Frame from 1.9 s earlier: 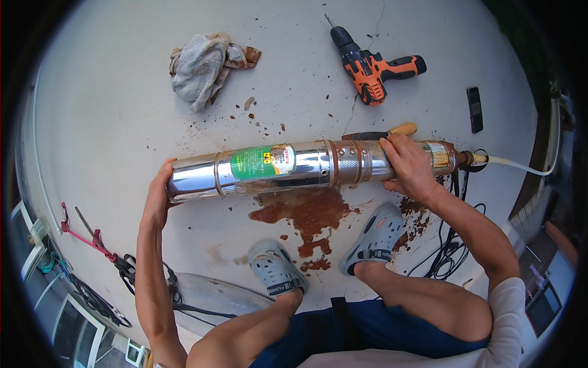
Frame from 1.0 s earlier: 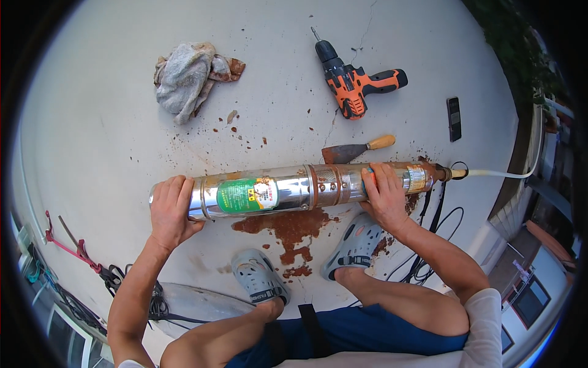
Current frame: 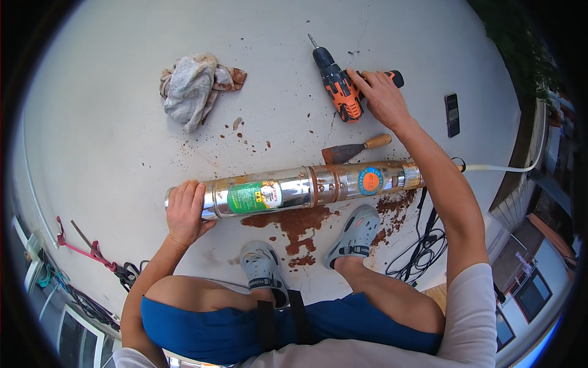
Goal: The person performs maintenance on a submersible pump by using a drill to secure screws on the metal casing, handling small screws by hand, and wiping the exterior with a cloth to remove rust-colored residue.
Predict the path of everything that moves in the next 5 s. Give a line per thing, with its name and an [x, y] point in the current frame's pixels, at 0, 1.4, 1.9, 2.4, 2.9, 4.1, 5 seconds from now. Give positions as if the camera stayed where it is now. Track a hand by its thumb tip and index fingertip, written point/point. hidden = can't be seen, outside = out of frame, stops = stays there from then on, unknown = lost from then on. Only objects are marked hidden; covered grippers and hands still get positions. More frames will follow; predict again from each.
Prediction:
orange and black cordless drill: [342, 88] [327, 137] [323, 138] [308, 136] [325, 138] [303, 142] [310, 146]
right hand: [370, 90]/[354, 67] [358, 159]/[358, 148] [355, 159]/[357, 150] [355, 154]/[344, 148] [364, 163]/[360, 157] [348, 174]/[350, 166] [360, 177]/[352, 168]

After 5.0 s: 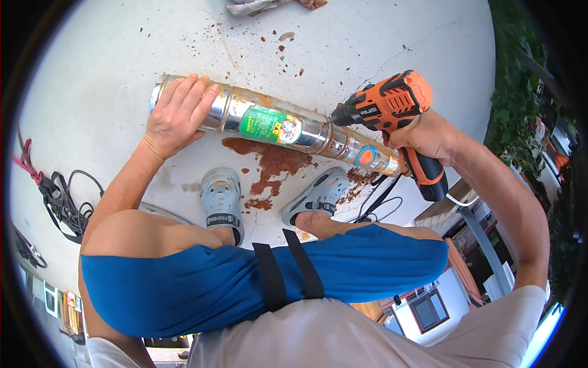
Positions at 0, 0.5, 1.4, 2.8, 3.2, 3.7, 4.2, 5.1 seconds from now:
orange and black cordless drill: [391, 104] [397, 100] [398, 100] [394, 96] [395, 95] [433, 90] [419, 98] [413, 102]
right hand: [394, 147]/[385, 136] [404, 139]/[386, 125] [393, 127]/[388, 121] [391, 130]/[392, 124] [397, 130]/[391, 123] [433, 126]/[423, 112] [418, 112]/[435, 90] [330, 100]/[332, 98]

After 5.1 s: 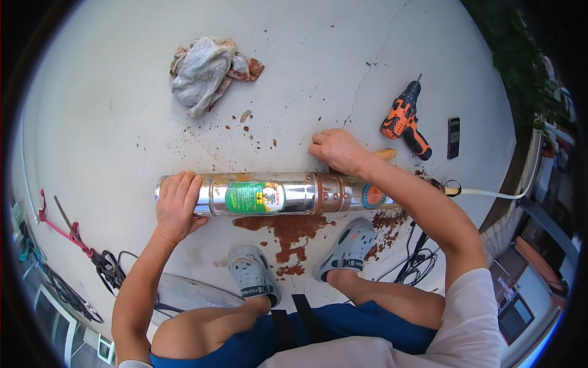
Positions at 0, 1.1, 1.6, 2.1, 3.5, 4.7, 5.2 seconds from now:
stainless steel submersible pump: [299, 194] [299, 190] [306, 183] [298, 173] [298, 169] [302, 164] [298, 164]
left hand: [200, 212]/[197, 177] [198, 210]/[196, 173] [196, 203]/[199, 159] [186, 206]/[163, 146] [172, 150]/[158, 147] [192, 180]/[212, 139] [195, 178]/[214, 136]
right hand: [319, 156]/[319, 153] [378, 73]/[383, 66] [431, 183]/[431, 181] [434, 191]/[425, 193] [425, 190]/[426, 182] [432, 135]/[430, 117] [416, 124]/[423, 95]

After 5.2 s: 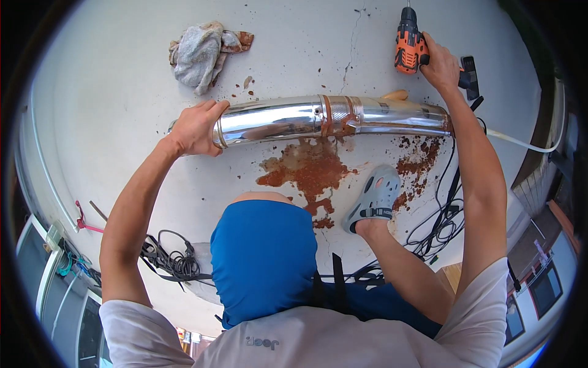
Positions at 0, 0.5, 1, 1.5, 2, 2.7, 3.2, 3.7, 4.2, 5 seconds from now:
stainless steel submersible pump: [312, 117] [309, 106] [286, 100] [281, 89] [281, 89] [282, 90] [279, 93] stops
orange and black cordless drill: [411, 49] [425, 217] [308, 209] [287, 206] [288, 199] [276, 196] [265, 203] [284, 206] [289, 206] [291, 202]
left hand: [217, 148]/[227, 106] [227, 139]/[225, 100] [207, 147]/[217, 100] [211, 148]/[215, 96] [212, 148]/[217, 96] [215, 150]/[218, 96] [211, 149]/[217, 96] [211, 150]/[217, 100] [211, 150]/[220, 101] [210, 148]/[214, 97]
right hand: [426, 63]/[426, 33] [392, 205]/[397, 195] [291, 218]/[298, 202] [279, 213]/[282, 206] [277, 208]/[281, 198] [265, 204]/[267, 198] [258, 209]/[267, 202] [279, 207]/[277, 207] [284, 209]/[281, 197] [279, 203]/[276, 197]

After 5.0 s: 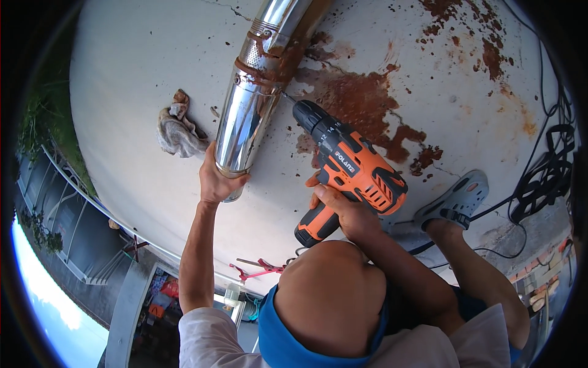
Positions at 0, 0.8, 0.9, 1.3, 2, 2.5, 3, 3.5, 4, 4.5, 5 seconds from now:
stainless steel submersible pump: [258, 83] [256, 82] [255, 82] [255, 81] [260, 80] [256, 83] [253, 81] [251, 82] [247, 82] [266, 79] [272, 72]
orange and black cordless drill: [356, 166] [357, 166] [360, 165] [362, 160] [364, 153] [366, 155] [361, 160] [359, 159] [360, 161] [436, 107] [468, 116]
right hand: [314, 188]/[315, 181] [319, 191]/[317, 175] [325, 186]/[324, 170] [325, 184]/[319, 162] [342, 164]/[337, 158] [341, 164]/[336, 155] [327, 187]/[317, 168] [327, 185]/[324, 170] [328, 192]/[316, 168] [442, 118]/[461, 83] [488, 119]/[475, 89]

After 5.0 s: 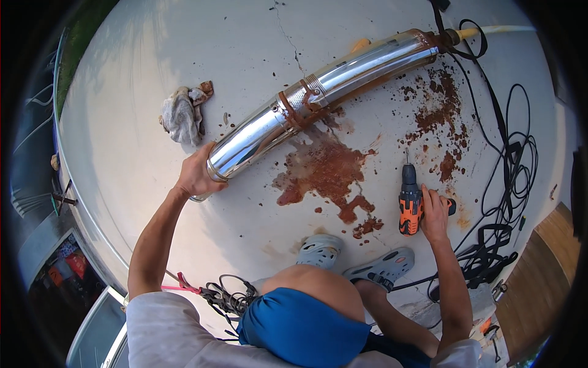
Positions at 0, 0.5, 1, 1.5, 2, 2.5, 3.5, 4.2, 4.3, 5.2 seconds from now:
stainless steel submersible pump: [283, 116] [293, 119] [295, 120] [297, 122] [299, 122] [300, 125] [288, 138] [287, 146] [284, 149] [296, 135]
rust-stained gray cloth: [186, 113] [186, 113] [186, 113] [186, 113] [186, 113] [186, 113] [226, 130] [212, 192] [216, 187] [258, 141]
small screw: hidden [312, 144] [311, 142] [305, 34] [295, 12] hidden hidden hidden hidden hidden
left hand: [222, 185]/[214, 143] [229, 187]/[222, 145] [229, 186]/[221, 149] [232, 187]/[222, 151] [235, 189]/[225, 154] [236, 190]/[225, 152] [240, 180]/[225, 151] [227, 202]/[191, 200] [231, 201]/[193, 199] [194, 180]/[222, 182]
right hand: [427, 211]/[425, 186] [309, 148]/[320, 143] [311, 142]/[312, 145] [302, 36]/[304, 32] [296, 18]/[299, 12] [310, 39]/[304, 16] [247, 112]/[227, 104] [230, 186]/[199, 180] [241, 180]/[205, 176] [295, 136]/[257, 102]

